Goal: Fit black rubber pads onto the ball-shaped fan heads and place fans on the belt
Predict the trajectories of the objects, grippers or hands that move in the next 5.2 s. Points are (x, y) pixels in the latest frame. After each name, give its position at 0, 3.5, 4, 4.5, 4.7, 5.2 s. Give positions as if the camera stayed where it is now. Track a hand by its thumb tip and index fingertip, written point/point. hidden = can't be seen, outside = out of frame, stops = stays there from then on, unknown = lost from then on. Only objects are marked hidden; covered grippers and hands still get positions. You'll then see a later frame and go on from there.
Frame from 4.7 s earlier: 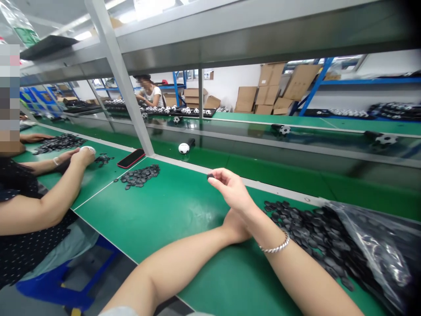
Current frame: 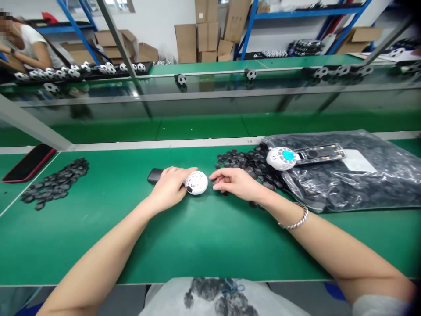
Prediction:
soccer-ball fan with black handle: (193, 182) (203, 187) (196, 185) (197, 184) (197, 184) (201, 189)
black pentagonal rubber pad: (189, 189) hidden (196, 192) (190, 191) (190, 191) (193, 196)
black pentagonal rubber pad: hidden hidden (224, 182) (216, 183) (213, 184) (211, 191)
left hand: (183, 186)/(198, 171) (209, 208)/(207, 187) (201, 198)/(203, 173) (199, 199)/(206, 176) (198, 199)/(205, 177) (201, 204)/(211, 182)
right hand: (214, 184)/(211, 182) (90, 184)/(85, 174) (228, 180)/(226, 181) (218, 185)/(216, 185) (215, 187)/(211, 185) (215, 191)/(210, 193)

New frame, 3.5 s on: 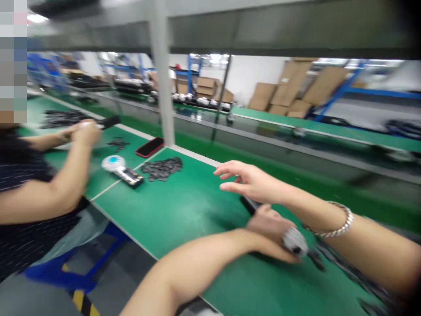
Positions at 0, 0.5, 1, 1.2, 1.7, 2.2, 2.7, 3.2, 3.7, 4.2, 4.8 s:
soccer-ball fan with black handle: (293, 240) (286, 233) (289, 234) (288, 233) (294, 242) (296, 241) (297, 242) (286, 231) (286, 230) (292, 238) (287, 231)
black pentagonal rubber pad: hidden (324, 251) (313, 245) (316, 245) (316, 253) (313, 257) (307, 257) (281, 238) (277, 236) (282, 243) (278, 232)
black pentagonal rubber pad: hidden hidden hidden hidden hidden hidden hidden hidden (311, 253) (305, 254) (300, 242)
left hand: (303, 271)/(296, 242) (293, 252)/(295, 224) (287, 251)/(301, 230) (286, 251)/(300, 230) (290, 260)/(310, 241) (305, 265)/(311, 241) (300, 260)/(308, 241) (287, 250)/(295, 226) (283, 247)/(294, 227) (298, 263)/(303, 238) (299, 247)/(292, 225)
right hand: (221, 186)/(215, 176) (331, 251)/(328, 250) (315, 249)/(312, 248) (321, 251)/(311, 245) (322, 257)/(315, 255) (317, 258)/(314, 261) (312, 251)/(314, 238) (308, 253)/(308, 250) (317, 257)/(310, 255) (306, 253)/(305, 255) (303, 241)/(307, 240)

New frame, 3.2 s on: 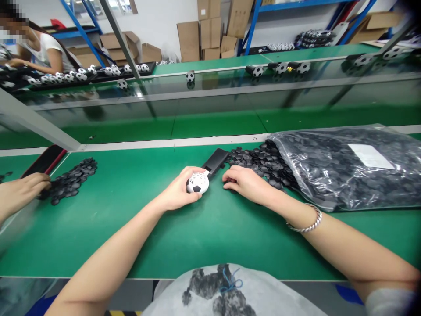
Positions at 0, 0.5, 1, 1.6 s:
black pentagonal rubber pad: hidden (225, 185) (211, 192) (207, 185)
left hand: (202, 196)/(206, 173) (200, 195)/(206, 174) (209, 202)/(211, 180) (207, 189)/(205, 173)
right hand: (225, 186)/(223, 184) (229, 186)/(224, 188) (212, 191)/(212, 193) (208, 183)/(213, 180)

